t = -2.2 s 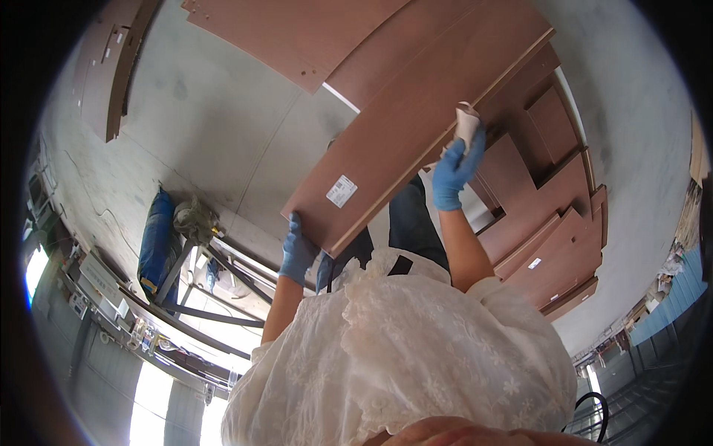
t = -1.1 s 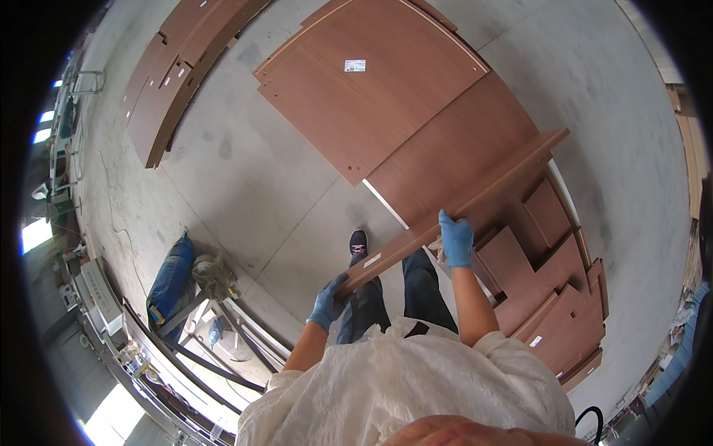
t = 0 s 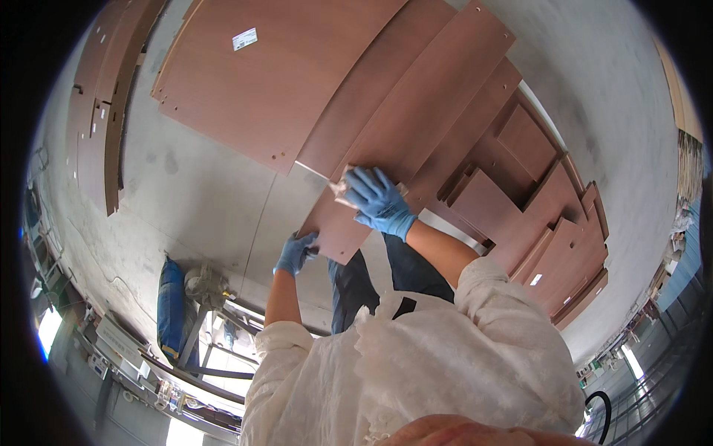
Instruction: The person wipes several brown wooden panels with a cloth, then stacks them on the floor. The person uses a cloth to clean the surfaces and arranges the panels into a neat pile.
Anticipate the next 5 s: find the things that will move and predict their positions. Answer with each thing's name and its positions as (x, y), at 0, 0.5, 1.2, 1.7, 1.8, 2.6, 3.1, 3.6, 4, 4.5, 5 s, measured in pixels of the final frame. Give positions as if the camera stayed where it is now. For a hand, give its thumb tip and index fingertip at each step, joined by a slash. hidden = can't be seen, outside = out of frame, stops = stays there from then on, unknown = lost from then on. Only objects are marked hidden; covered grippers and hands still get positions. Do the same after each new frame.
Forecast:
brown wooden panel with groove: (418, 117) (394, 155) (403, 160) (417, 146) (419, 144) (394, 178) (460, 145) (336, 153) (247, 216) (243, 263) (282, 268)
small whitish cloth: (343, 187) (468, 23) (470, 48) (317, 265) (338, 250) (455, 166) (482, 196) (505, 226) (521, 248) hidden hidden
left hand: (313, 239)/(314, 233) (295, 266)/(291, 259) (303, 266)/(303, 260) (285, 259)/(317, 248) (296, 255)/(317, 247) (328, 277)/(322, 271) (418, 266)/(413, 244) (320, 292)/(307, 286) (280, 317)/(264, 313) (332, 330)/(309, 335) (346, 331)/(321, 335)
right hand: (359, 210)/(346, 188) (460, 35)/(465, 17) (466, 67)/(473, 50) (336, 274)/(318, 266) (356, 248)/(338, 244) (457, 101)/(464, 94) (491, 77)/(484, 67) (401, 59)/(390, 42) (278, 133)/(269, 101) (243, 231)/(232, 216) (279, 233)/(270, 222)

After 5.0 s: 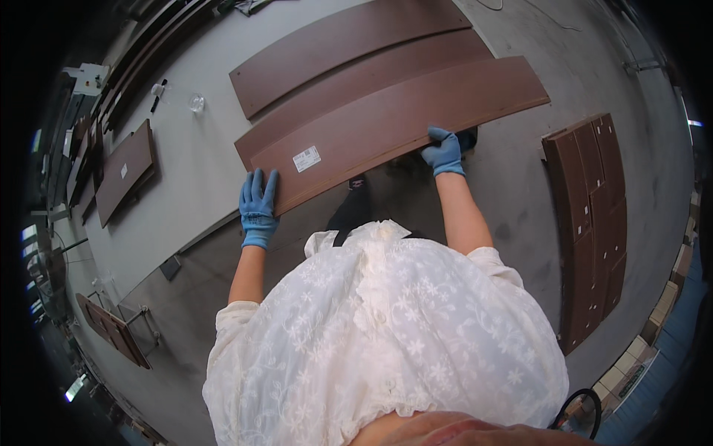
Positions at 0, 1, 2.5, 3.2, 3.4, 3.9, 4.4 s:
brown wooden panel with groove: (390, 125) (381, 119) (401, 122) (389, 99) (371, 86) (368, 95) (387, 126)
brown wooden panel with drilled holes: (356, 83) (395, 73) (348, 201) (309, 192) (301, 174) (302, 176) (417, 72)
brown wooden panel with drilled holes: (340, 42) (340, 42) (340, 42) (340, 42) (340, 42) (347, 31) (386, 44)
left hand: (271, 204)/(276, 172) (250, 177)/(236, 176) (266, 185)/(268, 198) (235, 162)/(238, 169) (223, 151)/(228, 157) (308, 73)/(297, 73) (353, 111)/(333, 109)
right hand: (430, 128)/(431, 116) (397, 130)/(405, 142) (430, 139)/(426, 136) (413, 126)/(408, 118) (391, 108)/(387, 104) (384, 112)/(378, 118) (388, 157)/(386, 160)

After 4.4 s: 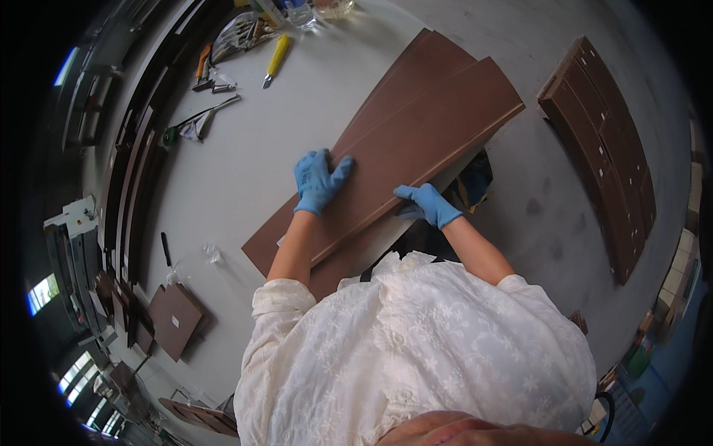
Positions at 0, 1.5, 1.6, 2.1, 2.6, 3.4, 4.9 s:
brown wooden panel with groove: (384, 162) (399, 184) (391, 188) (391, 152) (426, 148) (461, 62) (535, 2)
brown wooden panel with drilled holes: (390, 98) (419, 115) (416, 115) (406, 80) (468, 94) (503, 27) (585, 10)
brown wooden panel with drilled holes: (365, 106) (451, 95) (452, 97) (519, 67) (636, 94) outside (603, 1)
left hand: (349, 161)/(330, 163) (344, 173)/(330, 179) (338, 181)/(324, 186) (321, 160)/(311, 151) (406, 134)/(386, 111) (438, 36)/(420, 23) outside
right hand: (397, 189)/(394, 191) (387, 230)/(378, 224) (384, 231)/(375, 225) (369, 215)/(364, 197) (425, 180)/(414, 165) (457, 94)/(445, 84) outside

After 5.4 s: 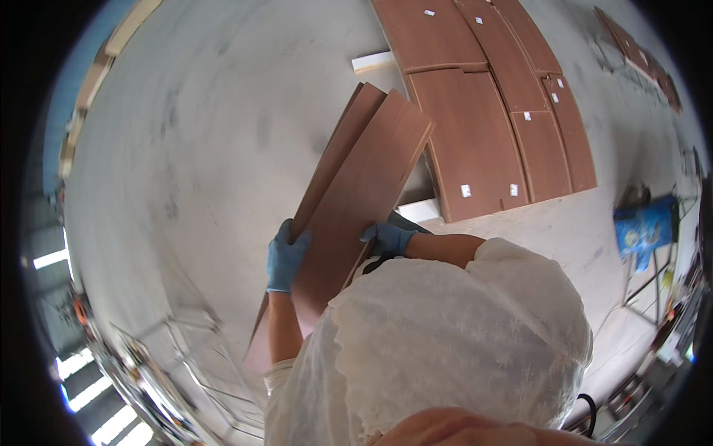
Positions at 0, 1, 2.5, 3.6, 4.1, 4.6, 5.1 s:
brown wooden panel with groove: (345, 217) (352, 159) (453, 189) (427, 176) (417, 104) (354, 50) (337, 52)
brown wooden panel with drilled holes: (340, 151) (432, 187) (417, 144) stops
brown wooden panel with drilled holes: (331, 145) (439, 185) hidden hidden hidden hidden hidden
left hand: (307, 235)/(299, 234) (397, 146)/(400, 133) (464, 148)/(454, 155) (419, 129)/(412, 135) (399, 52)/(408, 59) outside outside/(299, 3)
right hand: (363, 242)/(355, 232) (368, 195)/(369, 186) (420, 234)/(416, 228) (393, 229)/(419, 225) (401, 168)/(418, 155) (344, 70)/(355, 54) (321, 66)/(332, 52)

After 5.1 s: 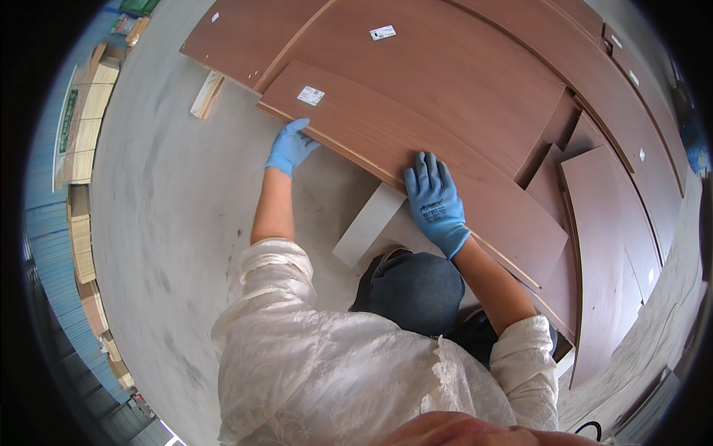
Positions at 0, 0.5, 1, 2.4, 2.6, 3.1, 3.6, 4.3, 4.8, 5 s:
brown wooden panel with groove: (414, 154) (408, 158) (398, 158) (398, 155) (408, 151) (417, 160) (395, 159) (421, 158) (420, 181) (441, 174)
left hand: (305, 119)/(310, 115) (281, 120)/(274, 129) (285, 113)/(283, 121) (286, 105)/(287, 111) (287, 105)/(290, 110) (301, 113)/(292, 110) (284, 113)/(282, 112) (306, 113)/(298, 113) (407, 207)/(415, 175) (420, 196)/(432, 173)
right hand: (417, 194)/(414, 167) (422, 224)/(427, 180) (401, 213)/(407, 174) (425, 185)/(448, 154) (430, 189)/(451, 157) (478, 259)/(477, 230) (471, 252)/(465, 232) (486, 245)/(482, 219) (482, 259)/(477, 238) (495, 253)/(491, 232)

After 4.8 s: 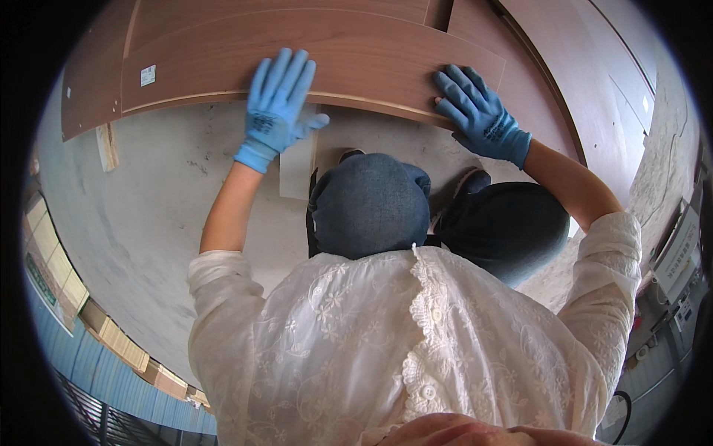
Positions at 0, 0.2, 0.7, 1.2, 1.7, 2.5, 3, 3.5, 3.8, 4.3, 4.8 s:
brown wooden panel with groove: (312, 58) (347, 26) (521, 16) outside stops
brown wooden panel with drilled holes: (579, 78) (579, 78) (579, 78) (673, 95) hidden hidden hidden hidden hidden hidden outside
left hand: (322, 104)/(307, 58) (332, 82)/(330, 44) (505, 39)/(507, 1) (581, 2)/outside (612, 27)/(628, 20) unknown
right hand: (455, 123)/(436, 97) (469, 109)/(452, 82) (606, 105)/(624, 86) (629, 113)/(648, 106) (636, 131)/(654, 128) unknown

